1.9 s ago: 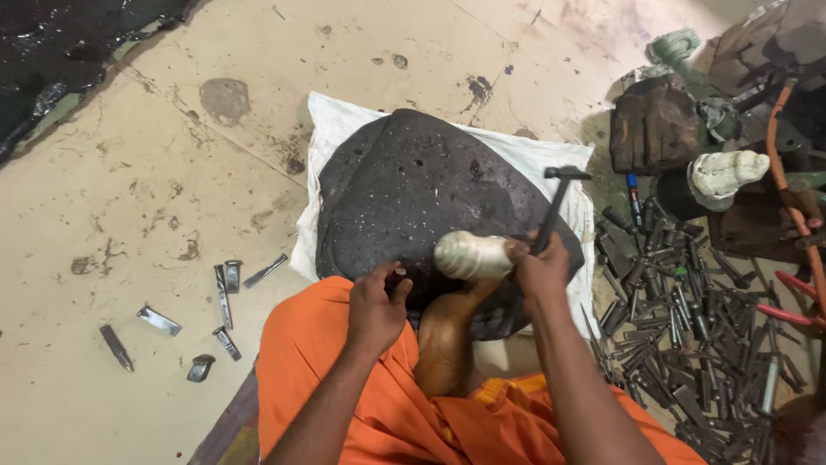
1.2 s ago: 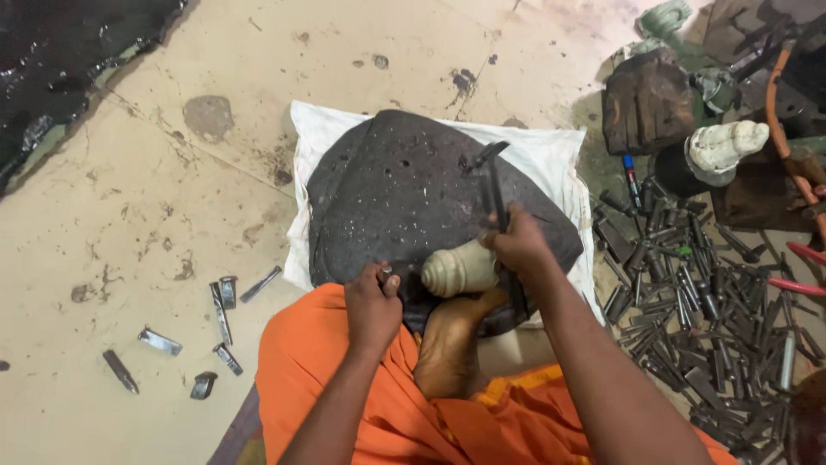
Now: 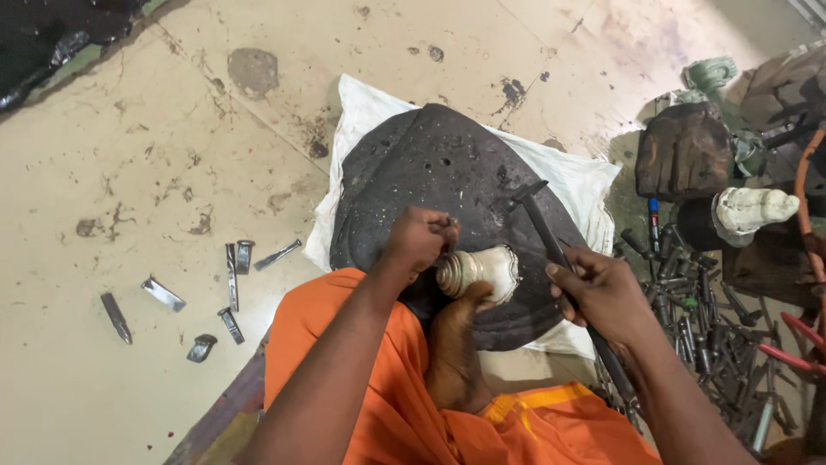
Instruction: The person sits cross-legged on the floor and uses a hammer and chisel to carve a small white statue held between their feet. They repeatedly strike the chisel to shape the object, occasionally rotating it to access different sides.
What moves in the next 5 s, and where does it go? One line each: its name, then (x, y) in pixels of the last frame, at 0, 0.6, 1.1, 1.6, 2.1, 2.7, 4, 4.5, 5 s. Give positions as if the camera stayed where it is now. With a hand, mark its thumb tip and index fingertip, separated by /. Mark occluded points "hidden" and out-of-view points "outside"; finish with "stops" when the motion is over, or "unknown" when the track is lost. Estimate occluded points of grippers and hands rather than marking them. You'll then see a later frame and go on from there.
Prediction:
black-handled hammer: (565, 271) (562, 253) (621, 194) (570, 259) (595, 250) (587, 278) (646, 321) (564, 270) (567, 250)
small metal chisel: (449, 230) (465, 219) (468, 219) (470, 225) (479, 233) (490, 244) (483, 267) (449, 267) (482, 272)
small white ridged statue: (478, 274) (478, 274) (478, 274) (478, 274) (478, 274) (478, 274) (478, 274) (507, 272) (529, 277)
left hand: (453, 231)/(456, 233) (469, 220)/(471, 210) (472, 223)/(473, 212) (468, 230)/(473, 218) (474, 235)/(481, 224) (480, 243)/(492, 232) (468, 271)/(486, 256) (455, 268)/(450, 264) (495, 277)/(491, 273)
right hand: (547, 268)/(547, 265) (567, 262)/(559, 224) (609, 237)/(606, 203) (578, 283)/(567, 240) (597, 285)/(600, 251) (602, 314)/(604, 280) (623, 334)/(634, 309) (534, 270)/(555, 267) (548, 245)/(560, 244)

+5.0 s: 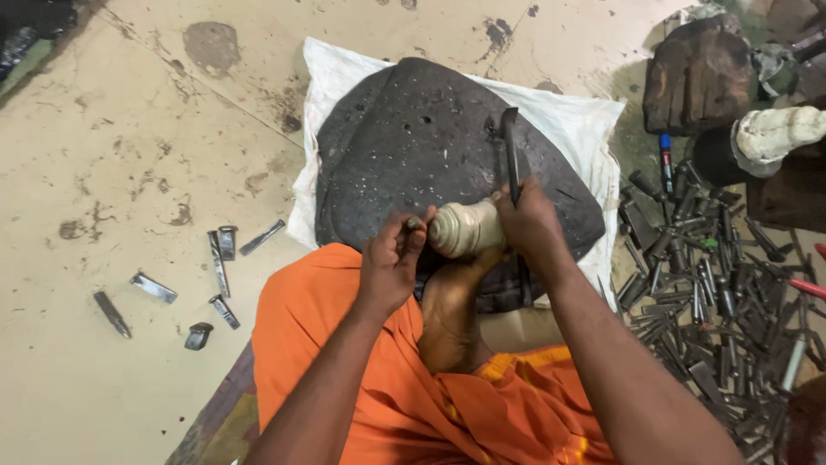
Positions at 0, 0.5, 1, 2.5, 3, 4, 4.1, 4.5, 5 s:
black-handled hammer: (516, 196) (491, 190) (541, 191) (521, 197) (559, 191) (547, 233) (559, 235) (541, 254) (542, 272)
small metal chisel: (412, 226) (394, 218) (426, 188) (436, 193) (436, 189) (444, 201) (443, 202) (448, 212) (449, 224)
left hand: (424, 230)/(423, 227) (404, 218)/(402, 211) (433, 191)/(434, 190) (433, 195)/(434, 184) (423, 199)/(434, 182) (427, 208)/(442, 188) (429, 210)/(444, 193) (434, 223)/(454, 203) (437, 228)/(458, 211)
right hand: (494, 193)/(510, 191) (477, 189)/(497, 188) (529, 197)/(536, 187) (553, 215)/(541, 177) (555, 235)/(546, 198) (563, 263)/(559, 225) (563, 272)/(557, 233) (567, 288)/(556, 249) (560, 300)/(554, 278)

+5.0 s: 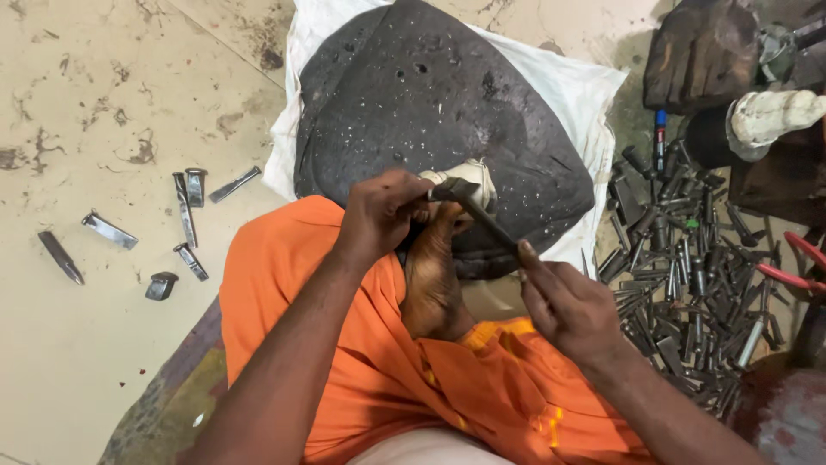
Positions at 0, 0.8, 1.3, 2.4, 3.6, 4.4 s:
black-handled hammer: (514, 249) (507, 199) (494, 166) (555, 178) (568, 154) (586, 141)
small metal chisel: (426, 196) (394, 192) (395, 175) (427, 156) (441, 164) (439, 163)
small white ridged statue: (460, 186) (448, 195) (442, 184) (460, 193) stops
left hand: (414, 200)/(436, 184) (407, 200)/(401, 194) (407, 182)/(409, 175) (432, 157)/(434, 163) (441, 167)/(443, 161) (440, 168)/(438, 155)
right hand: (529, 278)/(525, 256) (477, 198)/(497, 193) (476, 159)/(495, 157) (538, 178)/(545, 154) (559, 162)/(556, 135) (571, 184)/(564, 155)

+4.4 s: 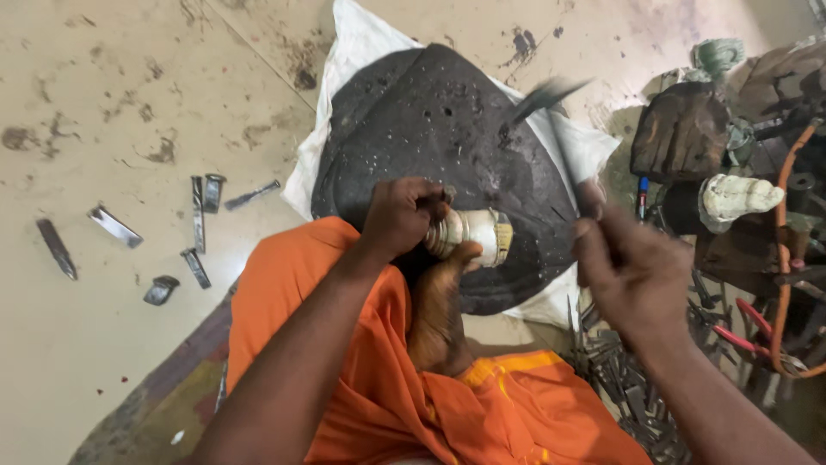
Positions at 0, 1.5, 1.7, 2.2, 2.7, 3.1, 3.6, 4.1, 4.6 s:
black-handled hammer: (583, 200) (534, 254) (522, 263) (561, 267) (616, 232) (569, 253) (563, 268) (526, 280) (516, 288)
small metal chisel: (444, 198) (447, 206) (445, 212) (433, 186) (440, 197) (441, 208) (439, 217) (436, 226) (425, 237)
left hand: (444, 202)/(444, 190) (443, 213)/(452, 198) (441, 218)/(453, 207) (436, 191)/(436, 181) (426, 204)/(443, 185) (431, 214)/(446, 196) (430, 223)/(443, 205) (418, 231)/(439, 219) (405, 236)/(419, 217)
right hand: (566, 236)/(562, 209) (547, 286)/(550, 248) (540, 291)/(544, 255) (563, 299)/(577, 263) (607, 265)/(625, 229) (552, 281)/(552, 242) (553, 288)/(567, 259) (530, 306)/(535, 280) (521, 314)/(534, 288)

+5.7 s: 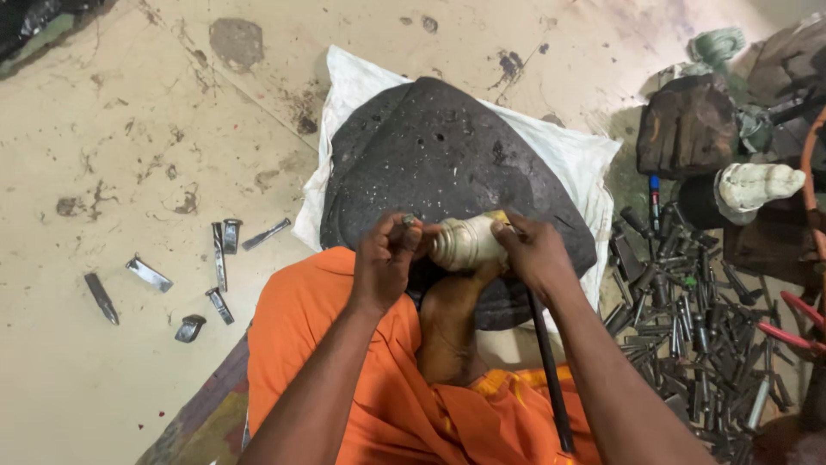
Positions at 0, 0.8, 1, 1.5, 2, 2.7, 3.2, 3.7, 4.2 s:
black-handled hammer: (542, 342) (554, 342) (586, 294) (576, 203) (540, 237) (553, 242) (551, 267) (534, 281) (518, 302)
small metal chisel: (407, 223) (433, 199) (442, 204) (444, 210) (439, 214) (444, 218) (442, 224) (443, 234) (443, 243)
left hand: (419, 228)/(419, 225) (442, 201)/(443, 201) (447, 209)/(447, 206) (445, 214)/(445, 205) (441, 221)/(442, 211) (439, 222)/(443, 210) (433, 228)/(442, 214) (428, 240)/(446, 221) (435, 246)/(445, 236)
right hand: (494, 224)/(500, 215) (542, 330)/(540, 313) (579, 297)/(582, 269) (564, 214)/(558, 180) (543, 247)/(533, 212) (552, 285)/(551, 241) (552, 298)/(553, 259) (544, 314)/(546, 277) (531, 329)/(533, 298)

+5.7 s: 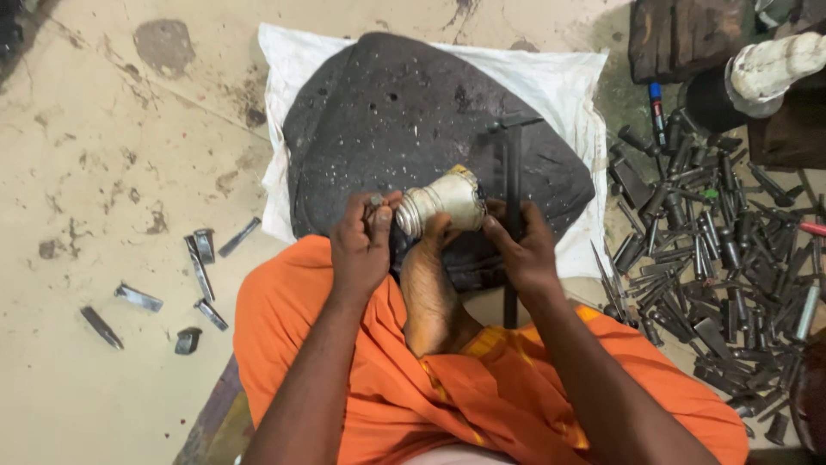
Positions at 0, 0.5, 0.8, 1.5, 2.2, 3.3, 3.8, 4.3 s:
black-handled hammer: (512, 217) (504, 175) (503, 200) (489, 279) (511, 306) (547, 325) (514, 285) (503, 275)
small metal chisel: (376, 203) (380, 187) (409, 188) (293, 180) (308, 202) (336, 219) (321, 195) hidden
small white ridged statue: (441, 205) (446, 194) (454, 204) (475, 214) (475, 214) (475, 214) (475, 214) (490, 214)
left hand: (386, 210)/(385, 203) (394, 187)/(399, 183) (422, 194)/(420, 190) (310, 182)/(296, 175) (321, 204)/(322, 205) (350, 222)/(346, 208) (347, 196)/(347, 185) (421, 206)/(464, 202)
right hand: (490, 221)/(496, 212) (483, 169)/(488, 181) (490, 198)/(502, 197) (489, 276)/(481, 269) (504, 291)/(497, 286) (542, 309)/(520, 308) (514, 264)/(499, 271) (501, 254)/(486, 263)

